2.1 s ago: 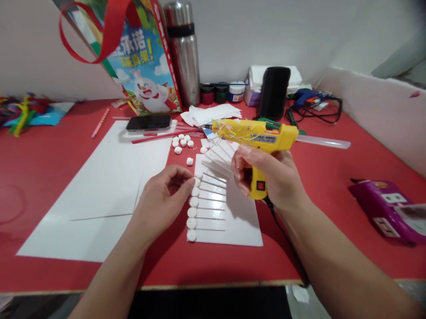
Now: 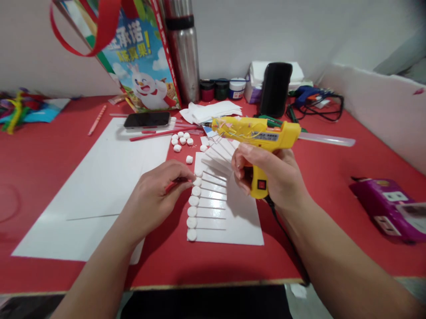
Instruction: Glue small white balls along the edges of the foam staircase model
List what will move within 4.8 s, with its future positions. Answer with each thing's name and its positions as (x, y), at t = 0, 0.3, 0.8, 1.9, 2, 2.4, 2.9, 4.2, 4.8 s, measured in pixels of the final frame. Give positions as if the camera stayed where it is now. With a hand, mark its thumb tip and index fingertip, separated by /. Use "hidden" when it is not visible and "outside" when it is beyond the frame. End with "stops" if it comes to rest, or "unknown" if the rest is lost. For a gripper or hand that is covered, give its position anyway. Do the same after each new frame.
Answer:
yellow hot glue gun: (260, 139) (260, 139) (259, 140) (262, 136) (262, 136) (261, 137) (263, 135) (268, 131) (272, 128)
left hand: (189, 181)/(195, 182) (192, 186)/(197, 183) (196, 186)/(195, 179) (204, 170)/(197, 170) (204, 170)/(196, 170) (203, 171)/(195, 172) (203, 178)/(190, 184) (157, 152)/(149, 164) (190, 161)/(193, 164)
right hand: (238, 146)/(243, 169) (237, 146)/(242, 168) (236, 147)/(242, 167) (239, 144)/(245, 165) (240, 144)/(245, 165) (238, 145)/(243, 166) (242, 142)/(245, 164) (249, 137)/(248, 157) (250, 136)/(246, 153)

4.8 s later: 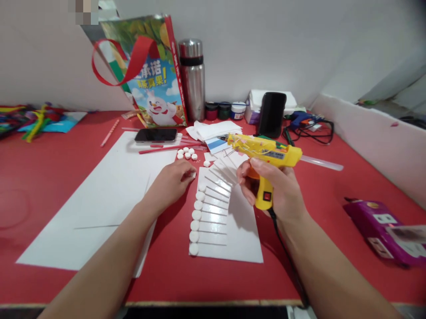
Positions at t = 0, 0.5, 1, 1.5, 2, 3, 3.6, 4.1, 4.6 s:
yellow hot glue gun: (267, 155) (250, 163) (245, 168) (243, 168) (242, 169) (242, 167) (240, 169) (261, 157) (263, 155)
small white ball: (193, 175) (190, 160) (194, 163) (195, 163) (193, 162) (195, 163) (192, 160) (196, 167) (203, 177)
left hand: (194, 176)/(196, 178) (190, 163)/(191, 154) (195, 165)/(196, 157) (195, 166)/(195, 158) (194, 164)/(193, 156) (195, 166)/(196, 157) (193, 164)/(192, 155) (198, 170)/(197, 165) (207, 180)/(207, 173)
right hand: (249, 160)/(246, 174) (237, 170)/(231, 182) (228, 177)/(235, 196) (227, 178)/(236, 197) (225, 179)/(237, 198) (226, 177)/(235, 194) (222, 179)/(233, 196) (246, 161)/(241, 176) (247, 160)/(241, 174)

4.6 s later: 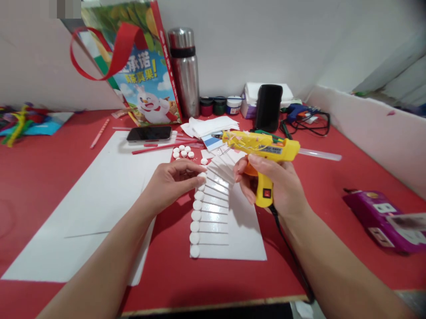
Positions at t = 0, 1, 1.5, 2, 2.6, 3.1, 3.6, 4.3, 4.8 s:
left hand: (206, 179)/(205, 172) (203, 178)/(210, 171) (203, 179)/(207, 174) (205, 179)/(206, 175) (203, 176)/(209, 174) (206, 177)/(207, 174) (201, 178)/(194, 174) (204, 182)/(197, 177) (204, 172)/(198, 185)

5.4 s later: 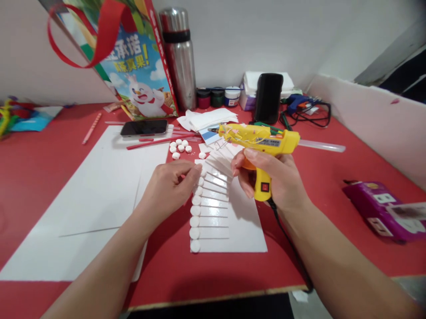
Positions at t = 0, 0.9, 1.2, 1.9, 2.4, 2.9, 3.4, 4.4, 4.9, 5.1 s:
yellow hot glue gun: (263, 143) (265, 143) (265, 143) (262, 144) (260, 143) (254, 148) (252, 149) (245, 155) (242, 156) (242, 157)
small white ball: (176, 156) (183, 159) (185, 158) (184, 157) (177, 150) (181, 152) (183, 151) (187, 154) stops
left hand: (199, 168)/(194, 186) (186, 160)/(187, 150) (188, 163)/(190, 150) (193, 162)/(184, 151) (176, 152)/(177, 147) (188, 157)/(183, 144) (188, 155)/(182, 146) (190, 159)/(187, 149) stops
right hand: (245, 149)/(239, 166) (246, 150)/(239, 167) (246, 151)/(239, 168) (244, 153)/(239, 169) (243, 153)/(238, 168) (236, 157)/(233, 172) (236, 160)/(233, 173) (229, 167)/(237, 187) (225, 170)/(239, 191) (225, 170)/(238, 189)

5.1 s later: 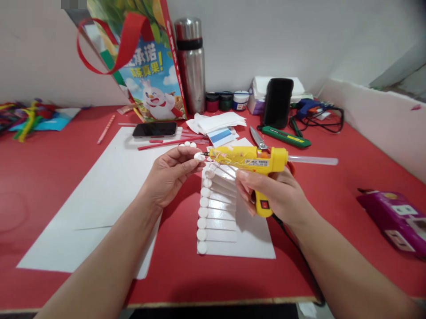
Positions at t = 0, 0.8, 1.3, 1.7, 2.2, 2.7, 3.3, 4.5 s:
yellow hot glue gun: (253, 161) (253, 162) (253, 161) (253, 160) (254, 160) (253, 160) (278, 146) (285, 145)
small white ball: (199, 157) (200, 157) (198, 155) (199, 156) (199, 156) (198, 154) (203, 158) (214, 165)
left hand: (202, 161)/(197, 152) (202, 161)/(197, 152) (200, 160)/(196, 150) (202, 160)/(197, 151) (201, 161)/(198, 151) (199, 159)/(196, 150) (204, 161)/(202, 150) (214, 170)/(219, 156)
right hand: (236, 173)/(248, 193) (235, 172)/(245, 190) (236, 171)/(235, 185) (238, 170)/(236, 184) (235, 173)/(244, 192) (236, 172)/(242, 190) (262, 151)/(253, 170) (265, 148)/(258, 167)

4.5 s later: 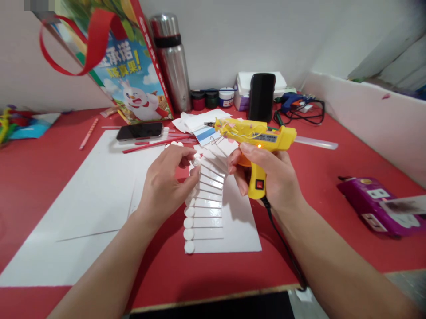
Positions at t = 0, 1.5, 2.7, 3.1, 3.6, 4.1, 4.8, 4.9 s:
left hand: (197, 168)/(201, 154) (204, 164)/(201, 163) (196, 163)/(200, 159) (195, 164)/(199, 155) (196, 169)/(196, 165) (193, 156)/(189, 160) (205, 159)/(194, 161) (206, 159)/(194, 160)

